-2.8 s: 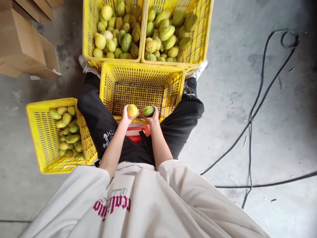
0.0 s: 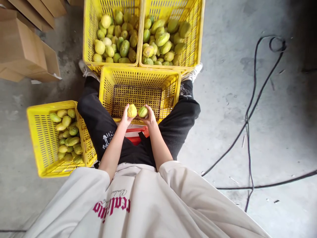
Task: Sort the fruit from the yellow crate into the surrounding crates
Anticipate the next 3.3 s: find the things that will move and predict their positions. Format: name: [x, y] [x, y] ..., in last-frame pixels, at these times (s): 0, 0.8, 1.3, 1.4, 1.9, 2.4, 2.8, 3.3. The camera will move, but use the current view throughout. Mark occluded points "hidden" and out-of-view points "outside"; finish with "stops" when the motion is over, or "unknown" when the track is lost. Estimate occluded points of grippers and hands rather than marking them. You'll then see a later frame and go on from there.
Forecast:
small green fruit: [143, 112] [144, 113] [144, 112] [143, 112] [141, 111] [146, 109] stops

